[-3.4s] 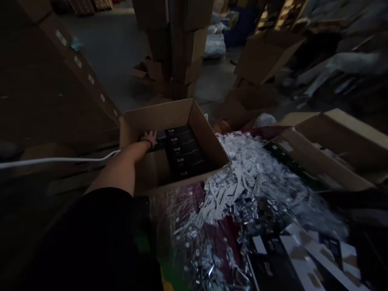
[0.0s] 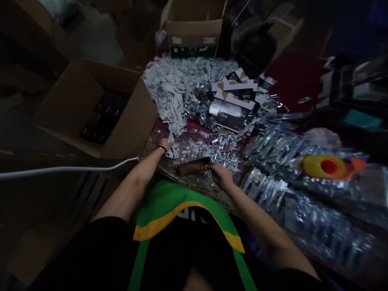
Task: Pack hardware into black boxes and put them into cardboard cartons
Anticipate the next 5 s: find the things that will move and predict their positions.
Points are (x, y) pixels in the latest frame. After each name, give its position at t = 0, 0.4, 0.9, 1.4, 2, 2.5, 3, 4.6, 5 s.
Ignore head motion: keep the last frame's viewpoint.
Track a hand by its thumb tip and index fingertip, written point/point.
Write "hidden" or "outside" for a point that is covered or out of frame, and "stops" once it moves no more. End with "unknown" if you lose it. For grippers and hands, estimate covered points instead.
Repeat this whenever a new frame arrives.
black product box: (194, 167) (195, 166) (195, 163) (199, 163) (198, 167) (196, 165) (194, 165) (107, 134) (102, 133)
black product box: hidden hidden hidden hidden hidden (230, 115) (230, 115) (230, 115) (218, 132)
plastic-wrapped metal handle: hidden (257, 180) (252, 181) (195, 166) hidden hidden hidden hidden hidden
left hand: (175, 141)/(171, 142) (173, 153)/(178, 154) (191, 174)/(194, 170) (183, 172)/(187, 163) (184, 152)/(186, 154) (193, 167)/(194, 167) (181, 163)/(181, 152) (117, 126)/(109, 124) (129, 78)/(122, 76)
right hand: (209, 169)/(205, 167) (238, 176)/(241, 171) (251, 188)/(254, 180) (200, 174)/(199, 168) (203, 124)/(204, 122) (210, 166)/(206, 163) (208, 165)/(209, 156) unknown

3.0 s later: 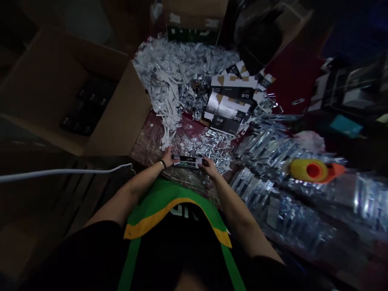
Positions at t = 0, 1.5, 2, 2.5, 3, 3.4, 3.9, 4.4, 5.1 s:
black product box: (188, 162) (94, 126) (88, 125) (81, 123) stops
black product box: (226, 112) (226, 112) (213, 129) (190, 162) (184, 186) (190, 154) (188, 166) stops
white hardware packet: hidden hidden hidden hidden hidden hidden (168, 146) (176, 146) (194, 178)
left hand: (175, 161)/(175, 149) (104, 118)/(95, 116) (116, 63)/(108, 58) (182, 137)/(178, 130) (174, 179)/(178, 176) (169, 142)/(164, 137) (169, 140)/(170, 141) (182, 135)/(179, 138) (186, 176)/(194, 172)

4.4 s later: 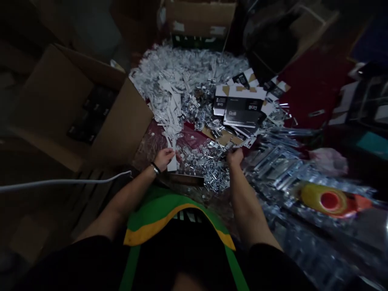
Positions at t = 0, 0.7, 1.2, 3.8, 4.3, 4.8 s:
black product box: (186, 179) (186, 179) (187, 166) (196, 186) (194, 185) (188, 179)
white hardware packet: (172, 161) (190, 195) hidden hidden hidden hidden
left hand: (179, 151)/(177, 152) (182, 192)/(191, 189) (187, 177)/(190, 171) (198, 187)/(199, 184) (197, 185)/(200, 182) (184, 189)/(187, 186)
right hand: (232, 151)/(233, 150) (230, 182)/(229, 179) (271, 220)/(292, 231) (198, 186)/(198, 188) (214, 137)/(217, 135) (195, 186)/(191, 182)

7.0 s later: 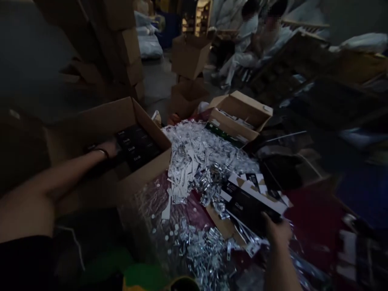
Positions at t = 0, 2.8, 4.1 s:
black product box: hidden (182, 233) (167, 265)
white hardware packet: hidden (183, 194) (165, 274)

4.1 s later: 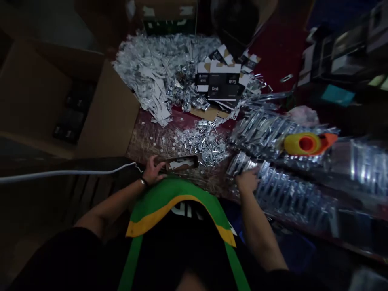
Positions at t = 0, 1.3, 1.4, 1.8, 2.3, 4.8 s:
black product box: (224, 84) (224, 84) (224, 84) (224, 84) (224, 84) (181, 166)
small metal hardware piece: hidden (209, 130) (206, 146) hidden hidden hidden
left hand: (165, 174)/(164, 164) (176, 171)/(177, 171) (181, 168)/(182, 168) (170, 163)/(171, 152) (180, 169)/(182, 154) (169, 160)/(172, 150)
right hand: (240, 173)/(256, 169) (209, 134)/(211, 133) (207, 148)/(207, 146) (195, 160)/(194, 155) (192, 168)/(190, 155) (192, 160)/(190, 151)

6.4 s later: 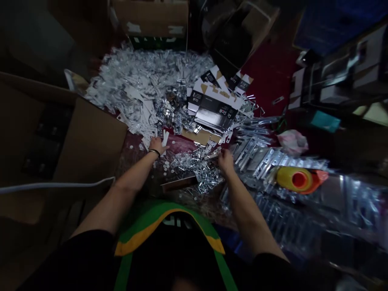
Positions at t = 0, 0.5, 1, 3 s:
bunch of white hardware packets: (164, 139) (163, 147) (162, 155) (162, 155)
right hand: (219, 153)/(220, 148) (212, 162)/(211, 158) (209, 177)/(207, 170) (195, 135)/(198, 134)

